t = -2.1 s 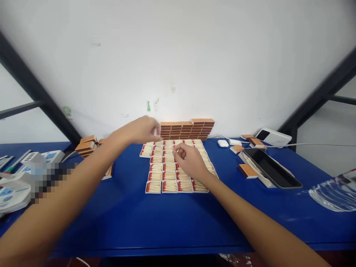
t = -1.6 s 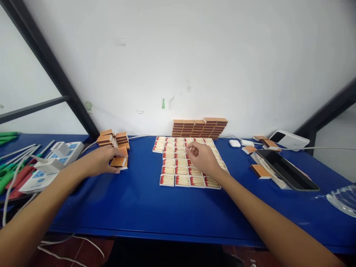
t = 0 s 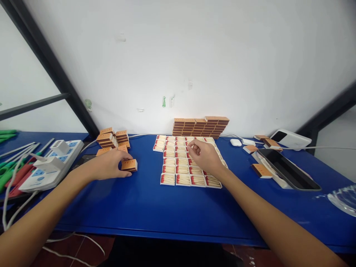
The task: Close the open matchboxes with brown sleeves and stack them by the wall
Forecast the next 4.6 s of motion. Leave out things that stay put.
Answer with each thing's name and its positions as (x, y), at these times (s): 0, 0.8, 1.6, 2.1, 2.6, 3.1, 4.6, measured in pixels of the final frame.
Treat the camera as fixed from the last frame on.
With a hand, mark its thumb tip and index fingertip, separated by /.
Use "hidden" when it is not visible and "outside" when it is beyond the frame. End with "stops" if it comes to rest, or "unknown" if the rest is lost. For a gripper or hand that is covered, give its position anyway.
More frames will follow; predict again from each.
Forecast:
brown matchbox sleeve: (130, 165) (171, 151) (184, 142) (179, 145) (182, 122) (209, 114) (225, 115)
left hand: (131, 173)/(132, 163) (173, 156)/(174, 149) (156, 158)/(154, 152) (167, 154)/(164, 143) (179, 128)/(177, 124) (206, 118)/(201, 117) (221, 115)/(218, 116)
right hand: (189, 148)/(189, 150) (176, 148)/(178, 157) (189, 142)/(193, 149) (183, 144)/(187, 152) (192, 135)/(194, 140) (188, 144)/(188, 148) (186, 147)/(186, 151)

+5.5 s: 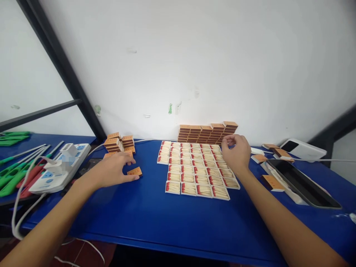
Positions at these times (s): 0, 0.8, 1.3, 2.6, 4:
brown matchbox sleeve: (135, 172) (174, 162) (175, 162) (234, 121) (232, 121)
white tray of matches: hidden (166, 165) (165, 165) (160, 175) (162, 167)
left hand: (136, 174)/(134, 167) (175, 169)/(175, 159) (171, 170)/(171, 158) (162, 181)/(164, 174) (130, 160)/(133, 153)
right hand: (226, 140)/(225, 140) (179, 160)/(181, 166) (182, 163)/(182, 152) (233, 125)/(236, 120) (241, 112)/(245, 114)

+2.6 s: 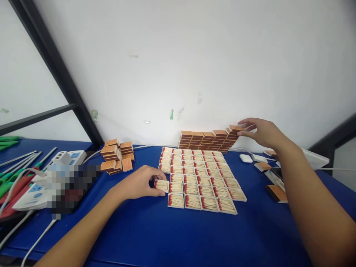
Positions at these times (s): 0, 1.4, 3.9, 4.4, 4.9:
white tray of matches: (161, 185) (164, 177) stops
left hand: (165, 193)/(166, 185) (130, 169)/(132, 160) (108, 154)/(95, 157) (107, 151)/(90, 154) (133, 194)/(123, 192)
right hand: (237, 132)/(239, 127) (246, 120)/(250, 122) (257, 120)/(256, 121) (258, 120)/(257, 121) (254, 123)/(253, 124)

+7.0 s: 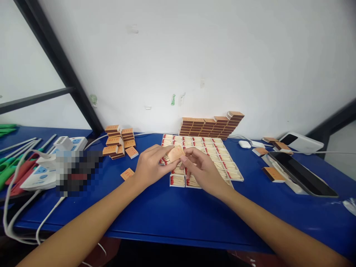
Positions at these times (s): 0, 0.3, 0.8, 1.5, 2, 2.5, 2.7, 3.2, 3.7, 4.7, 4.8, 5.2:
brown matchbox sleeve: (176, 154) (181, 152) (204, 131) (222, 115) stops
white tray of matches: (166, 159) (171, 156) (169, 152) (159, 178) (159, 177) (162, 170) stops
brown matchbox sleeve: (132, 152) (132, 152) (132, 152) (132, 152) (132, 152) (132, 152) (132, 152) (132, 152) (135, 153) (177, 157) (177, 159) (171, 156)
left hand: (178, 159)/(177, 148) (179, 161)/(175, 148) (172, 159)/(167, 149) (158, 188)/(158, 178) (159, 187)/(158, 177) (163, 177)/(162, 169) (165, 177)/(164, 168) (134, 154)/(136, 147) (133, 156)/(136, 151) (179, 167)/(178, 152) (179, 170)/(178, 154) (171, 165)/(170, 152)
right hand: (181, 157)/(181, 157) (185, 150)/(187, 158) (209, 130)/(210, 136) (222, 113)/(226, 118) (225, 117)/(230, 117) (223, 128)/(226, 130) (222, 131)/(225, 132) (221, 132)/(224, 134) (218, 134)/(221, 136) (186, 154)/(186, 161) (184, 155)/(187, 162) (183, 158)/(185, 162)

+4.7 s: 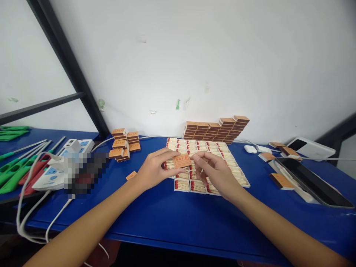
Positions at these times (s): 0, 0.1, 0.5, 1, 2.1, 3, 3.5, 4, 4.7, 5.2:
brown matchbox sleeve: (182, 161) (182, 163) (176, 159) (164, 153) (175, 159) (191, 149) (196, 144) (198, 142) (212, 117) (214, 121)
white tray of matches: (170, 164) (170, 165) (164, 161) (155, 155) (163, 160) (162, 156) (162, 172) (167, 179) stops
left hand: (184, 171)/(183, 156) (184, 173)/(183, 157) (176, 169)/(175, 155) (165, 160)/(163, 150) (174, 168)/(171, 143) (172, 165)/(167, 151) (171, 185)/(170, 167) (173, 195)/(174, 176) (177, 182)/(171, 168) (175, 175)/(168, 168)
right hand: (191, 158)/(191, 165) (190, 158)/(192, 166) (188, 161)/(190, 165) (149, 185)/(153, 184) (167, 159)/(167, 153) (191, 154)/(190, 144) (195, 149)/(195, 140) (197, 146)/(196, 137) (208, 118)/(211, 114) (214, 122)/(213, 118)

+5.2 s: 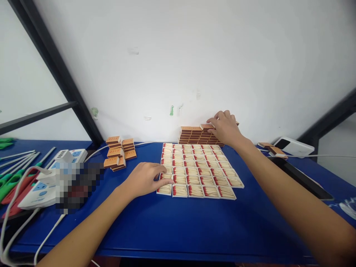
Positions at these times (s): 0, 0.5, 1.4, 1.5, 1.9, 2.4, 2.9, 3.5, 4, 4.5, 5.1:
brown matchbox: (136, 193) (136, 193) (136, 193) (136, 193) (136, 193) (136, 187) (139, 176) (149, 164) (172, 168) (178, 168) (182, 169)
brown matchbox: (111, 162) (111, 162) (112, 161) (112, 161) (117, 161) (119, 162) stops
left hand: (173, 182)/(166, 175) (169, 176)/(162, 171) (115, 163)/(111, 153) (114, 165)/(109, 154) (120, 166)/(113, 154) (133, 197)/(137, 183) (139, 177)/(144, 168) (146, 170)/(146, 164) (170, 174)/(170, 165) (174, 179)/(174, 164) (176, 179)/(174, 159)
right hand: (208, 127)/(206, 124) (208, 126)/(202, 126) (218, 146)/(214, 146) (219, 145)/(215, 146) (219, 146)/(215, 146) (219, 146)/(215, 147) (217, 147)/(212, 148) (214, 147)/(211, 148) (182, 173)/(178, 170) (184, 173)/(187, 171) (184, 177)/(182, 165)

